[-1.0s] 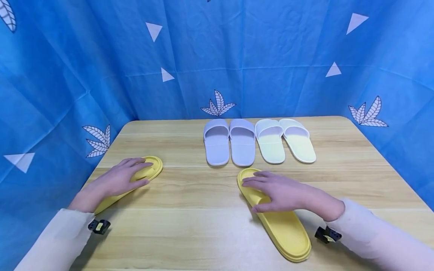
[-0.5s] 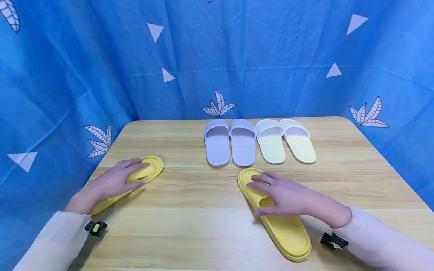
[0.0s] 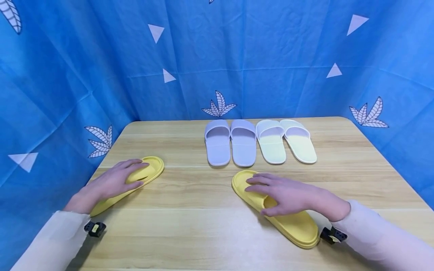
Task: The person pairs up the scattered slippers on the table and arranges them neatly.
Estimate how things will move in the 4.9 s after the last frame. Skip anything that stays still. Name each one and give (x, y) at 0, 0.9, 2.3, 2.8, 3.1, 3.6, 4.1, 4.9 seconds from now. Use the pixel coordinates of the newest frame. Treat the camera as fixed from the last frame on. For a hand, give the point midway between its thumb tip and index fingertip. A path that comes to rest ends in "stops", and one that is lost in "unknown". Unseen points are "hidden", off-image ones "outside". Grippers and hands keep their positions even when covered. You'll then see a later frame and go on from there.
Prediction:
yellow slipper: (128, 186) (127, 186) (128, 186) (130, 186) (130, 186) (132, 185) (134, 184) (136, 180)
yellow slipper: (275, 208) (274, 206) (275, 205) (273, 205) (270, 205) (257, 203) (244, 200) (225, 193)
right hand: (251, 201) (250, 202) (252, 202) (251, 203) (247, 203) (234, 202) (221, 198) (202, 188)

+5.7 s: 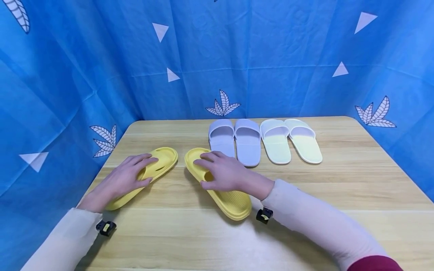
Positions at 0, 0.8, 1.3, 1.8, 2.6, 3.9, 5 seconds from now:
yellow slipper: (143, 176) (147, 173) (147, 170) (148, 167) (152, 162) (158, 154) (159, 150)
yellow slipper: (218, 183) (207, 175) (202, 173) (199, 166) (198, 158) (196, 150) (193, 149)
left hand: (151, 170) (154, 165) (153, 163) (155, 159) (159, 153) (163, 143) (161, 141)
right hand: (195, 173) (186, 163) (181, 160) (180, 153) (181, 145) (179, 138) (178, 141)

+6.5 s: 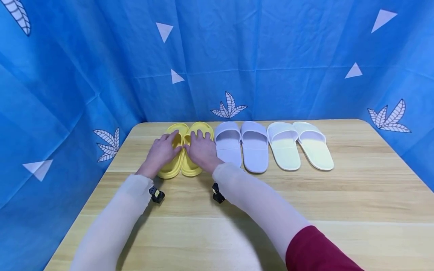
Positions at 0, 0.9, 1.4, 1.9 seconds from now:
right hand: (186, 139) (189, 140) (194, 142) (205, 148)

